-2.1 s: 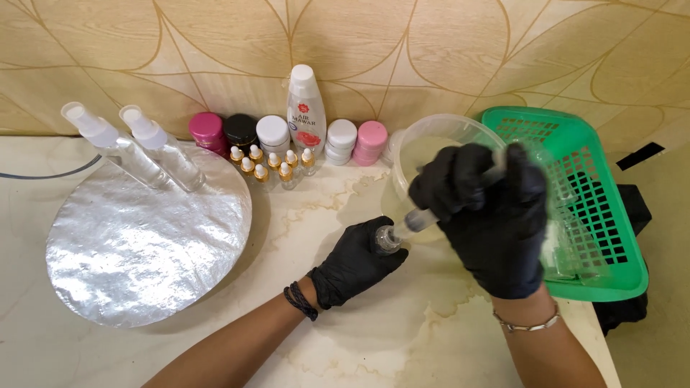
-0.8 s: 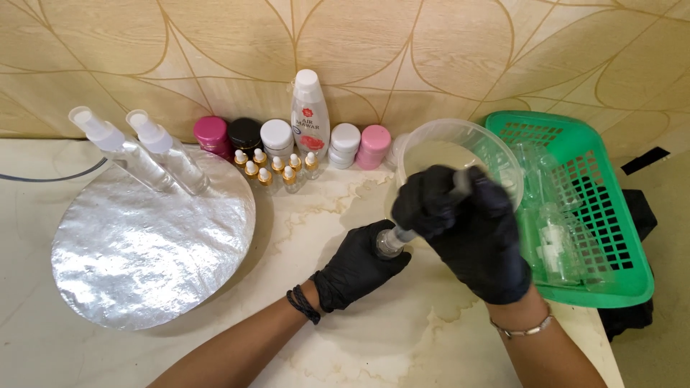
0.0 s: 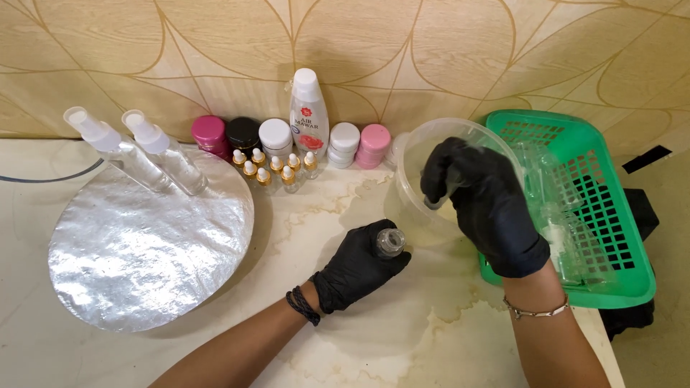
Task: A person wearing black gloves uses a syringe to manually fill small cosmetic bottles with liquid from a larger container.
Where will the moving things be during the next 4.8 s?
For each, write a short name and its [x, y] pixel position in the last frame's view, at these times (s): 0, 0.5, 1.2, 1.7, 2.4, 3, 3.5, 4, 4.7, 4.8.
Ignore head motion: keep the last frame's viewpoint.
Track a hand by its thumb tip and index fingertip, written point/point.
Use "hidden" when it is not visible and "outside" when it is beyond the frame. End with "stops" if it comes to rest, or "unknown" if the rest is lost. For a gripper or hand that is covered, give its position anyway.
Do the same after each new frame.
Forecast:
clear plastic syringe: [451, 185] [453, 182] [442, 177] [471, 145] [480, 193] [490, 165] [470, 194] [482, 190] [478, 196] [478, 185]
right hand: [458, 144]/[447, 186] [416, 160]/[423, 176] [406, 158]/[412, 163] [467, 148]/[459, 140] [476, 177]/[467, 172] [490, 154]/[482, 143] [481, 177]/[462, 169] [487, 167]/[473, 163] [471, 184]/[467, 169] [468, 185]/[466, 165]

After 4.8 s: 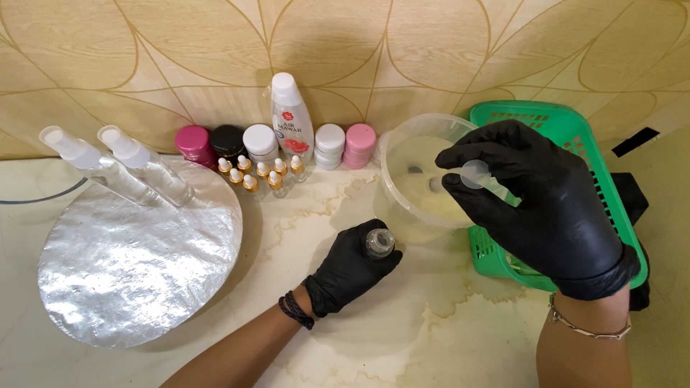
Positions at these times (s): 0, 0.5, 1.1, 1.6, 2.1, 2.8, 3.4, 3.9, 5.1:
clear plastic syringe: [458, 180] [474, 193] [423, 180] [437, 178] [422, 175] [409, 183] [405, 184] [406, 174] [432, 181]
right hand: [449, 181]/[446, 161] [455, 189]/[449, 186] [404, 176]/[386, 187] [412, 159]/[403, 167] [412, 164]/[404, 157] [413, 199]/[388, 147] [401, 185]/[385, 153] [417, 171]/[395, 169] [475, 142]/[428, 174]

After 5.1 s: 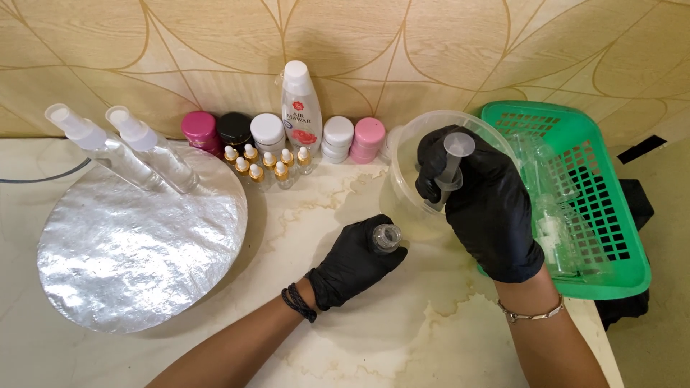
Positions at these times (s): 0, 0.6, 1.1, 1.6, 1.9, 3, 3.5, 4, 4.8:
clear plastic syringe: [448, 176] [460, 178] [442, 184] [452, 187] [455, 182] [424, 216] [427, 217] [424, 216] [456, 177]
right hand: [496, 137]/[443, 169] [512, 125]/[457, 172] [445, 153]/[427, 169] [441, 156]/[434, 170] [491, 149]/[492, 170] [456, 183]/[423, 225] [447, 181]/[426, 221] [443, 177]/[421, 220] [474, 133]/[461, 162]

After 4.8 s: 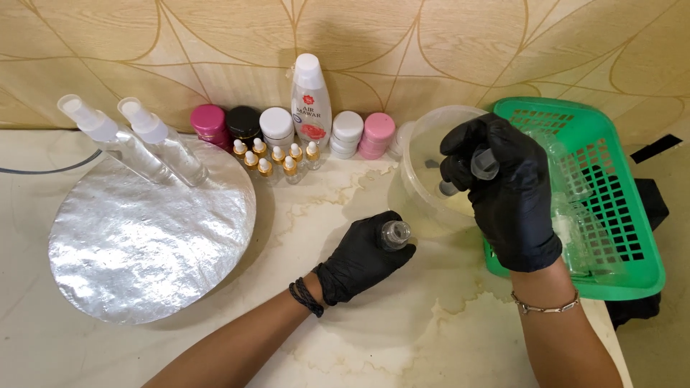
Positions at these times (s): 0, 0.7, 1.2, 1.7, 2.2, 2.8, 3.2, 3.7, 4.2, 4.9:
clear plastic syringe: [470, 174] [460, 172] [446, 179] [453, 173] [450, 170] [458, 174] [457, 171] [446, 176] [466, 178] [493, 156]
right hand: [491, 128]/[476, 158] [450, 150]/[430, 119] [432, 152]/[410, 151] [453, 144]/[420, 138] [456, 138]/[427, 131] [452, 140]/[420, 153] [458, 136]/[426, 138] [440, 141]/[422, 145] [478, 121]/[456, 141] [546, 98]/[474, 148]

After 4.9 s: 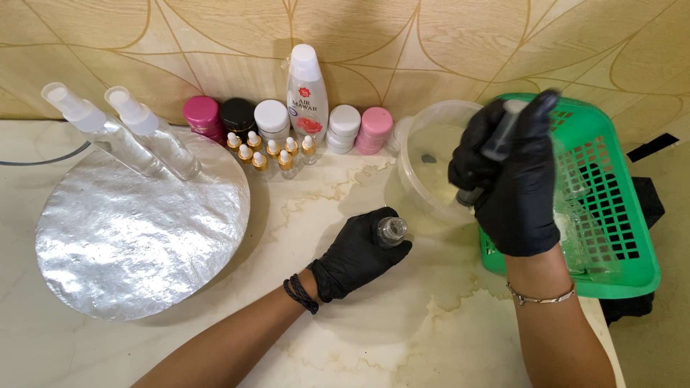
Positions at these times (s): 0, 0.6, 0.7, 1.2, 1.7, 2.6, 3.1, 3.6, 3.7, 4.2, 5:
clear plastic syringe: [493, 151] [505, 161] [498, 162] [436, 175] [444, 171] [450, 171] [441, 163] [435, 165] [438, 165] [448, 170] [448, 162]
right hand: [548, 91]/[473, 143] [533, 124]/[527, 154] [517, 130]/[508, 139] [435, 139]/[420, 172] [429, 142]/[409, 169] [442, 130]/[410, 148] [445, 129]/[411, 142] [434, 134]/[419, 158] [436, 133]/[421, 159] [445, 129]/[433, 164] [456, 122]/[435, 154]

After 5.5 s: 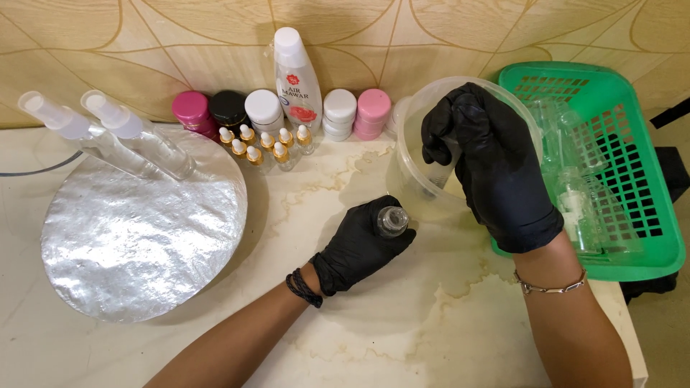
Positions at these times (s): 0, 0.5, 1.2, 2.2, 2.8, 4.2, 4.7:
clear plastic syringe: [450, 151] [453, 162] [448, 150] [457, 150] [434, 163] [423, 177] [423, 177]
right hand: [461, 103]/[440, 138] [465, 102]/[445, 138] [461, 96]/[436, 133] [468, 91]/[435, 97] [399, 148]/[408, 144] [442, 172]/[414, 148] [435, 171]/[412, 145]

